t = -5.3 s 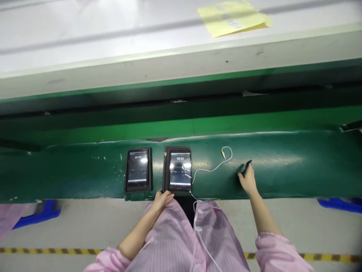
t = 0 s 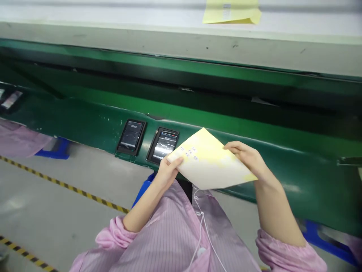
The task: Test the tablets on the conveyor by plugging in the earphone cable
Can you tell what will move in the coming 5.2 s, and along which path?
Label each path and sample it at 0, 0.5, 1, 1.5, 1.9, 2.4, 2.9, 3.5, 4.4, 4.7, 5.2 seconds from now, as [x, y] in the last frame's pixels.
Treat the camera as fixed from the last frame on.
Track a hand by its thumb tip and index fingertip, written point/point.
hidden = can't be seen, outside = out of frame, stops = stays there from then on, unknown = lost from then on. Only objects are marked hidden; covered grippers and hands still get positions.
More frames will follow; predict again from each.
black tablet in foam tray (00:03 on screen): [131, 137] [131, 137] [131, 137] [131, 137] [131, 137] [131, 137] [131, 137] [131, 137] [135, 136] [140, 139] [141, 139]
yellow sticker backing sheet: [209, 161] [168, 135] [178, 141] [183, 145] [179, 148] [175, 148] [178, 148] outside hidden hidden hidden
small white sticker label: hidden hidden hidden hidden hidden hidden [199, 141] [223, 156] [152, 138] [147, 137] [144, 136]
left hand: [184, 158]/[184, 152] [150, 134]/[157, 134] [164, 144]/[170, 142] [171, 149]/[177, 148] [174, 151]/[180, 149] [177, 146]/[178, 147] [179, 145]/[179, 148] outside [125, 136]/[125, 136] [131, 147]/[130, 146] [131, 147]/[131, 147]
right hand: [232, 151]/[225, 151] [179, 127]/[181, 130] [188, 131]/[188, 131] [194, 132]/[194, 135] [185, 143]/[183, 145] [184, 148]/[180, 150] [200, 145]/[201, 149] [224, 153]/[224, 155] [150, 136]/[155, 140] [145, 135]/[147, 138] [145, 134]/[149, 130]

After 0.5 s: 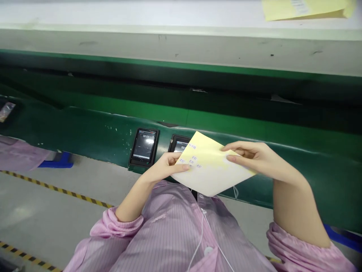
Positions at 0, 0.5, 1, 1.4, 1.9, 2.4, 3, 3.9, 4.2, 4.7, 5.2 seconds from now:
black tablet in foam tray (00:03 on screen): [144, 147] [144, 147] [144, 147] [144, 147] [144, 147] [144, 147] [144, 147] [148, 147] [154, 150] [154, 150] [151, 145]
yellow sticker backing sheet: [210, 165] [222, 172] [226, 174] [220, 177] [212, 174] [215, 173] outside hidden hidden hidden hidden
small white sticker label: hidden hidden hidden hidden hidden [241, 166] [269, 180] [171, 152] [162, 148] [157, 146] [152, 137]
left hand: [190, 168]/[194, 162] [207, 176]/[209, 170] [214, 181]/[213, 173] [218, 184]/[217, 174] [217, 173]/[211, 170] [221, 174]/[213, 170] outside [137, 148]/[136, 148] [144, 159]/[143, 158] [144, 159]/[143, 159] [141, 156]/[141, 155]
right hand: [226, 157]/[222, 155] [238, 162]/[231, 156] [241, 159]/[236, 160] [230, 173]/[223, 172] [225, 176]/[219, 176] [247, 173]/[245, 175] [275, 180]/[266, 176] [169, 151]/[173, 153] [160, 147]/[162, 149] [159, 145]/[162, 140] [159, 132]/[157, 134]

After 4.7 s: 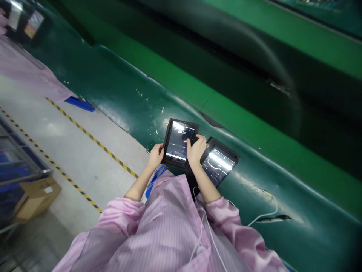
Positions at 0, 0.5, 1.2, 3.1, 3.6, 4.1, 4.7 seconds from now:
black tablet in foam tray (00:03 on screen): [180, 143] [186, 142] [253, 193] [251, 206] [253, 196] [232, 192] [232, 194]
clear pen with black grip: [274, 219] [274, 219] [283, 224] hidden hidden hidden [292, 234]
white earphone cable: [267, 215] [267, 215] [267, 215] hidden hidden hidden [275, 207]
small white sticker label: [186, 141] [186, 130] hidden [264, 201] [265, 192] [243, 192] [243, 195]
left hand: [166, 148]/[164, 146] [166, 148]/[166, 146] [236, 186]/[232, 183] [223, 212]/[224, 209] [232, 217]/[233, 214] [210, 204]/[207, 199] [213, 205]/[211, 202]
right hand: [189, 141]/[195, 136] [199, 129]/[194, 129] [282, 222]/[280, 224] unknown

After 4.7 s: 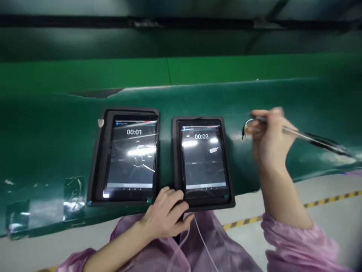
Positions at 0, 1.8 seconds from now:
left hand: [190, 210]/[187, 206] [203, 212]/[190, 182]

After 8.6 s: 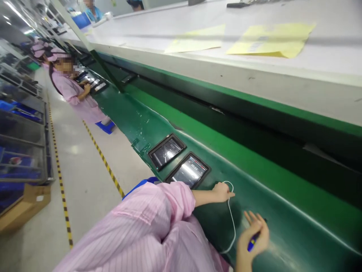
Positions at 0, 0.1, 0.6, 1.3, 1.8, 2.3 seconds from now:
black tablet in foam tray (00:03 on screen): [189, 172] [189, 172] [186, 178] [191, 180] stops
white earphone cable: [232, 218] [223, 216] [210, 204] stops
black pen with blue cap: [256, 237] [238, 226] [229, 218] [211, 182] [203, 183] [202, 181]
left hand: [238, 197]/[232, 196] [231, 196]/[226, 197] [171, 175]/[176, 168] [166, 215]/[167, 219] [172, 208]/[175, 216] [171, 209]/[174, 216]
right hand: [252, 217]/[250, 211] [237, 210]/[239, 207] [228, 203]/[235, 203] [200, 171]/[204, 178] [202, 174]/[199, 182] [202, 174]/[198, 182]

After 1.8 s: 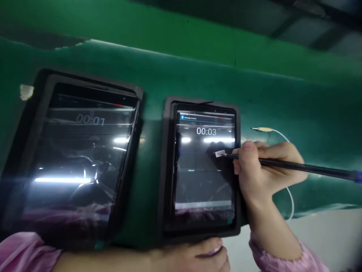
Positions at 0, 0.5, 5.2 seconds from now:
black pen with blue cap: [291, 165] [271, 163] hidden
left hand: [216, 267]/[226, 263] [217, 270]/[223, 263] outside/[212, 271]

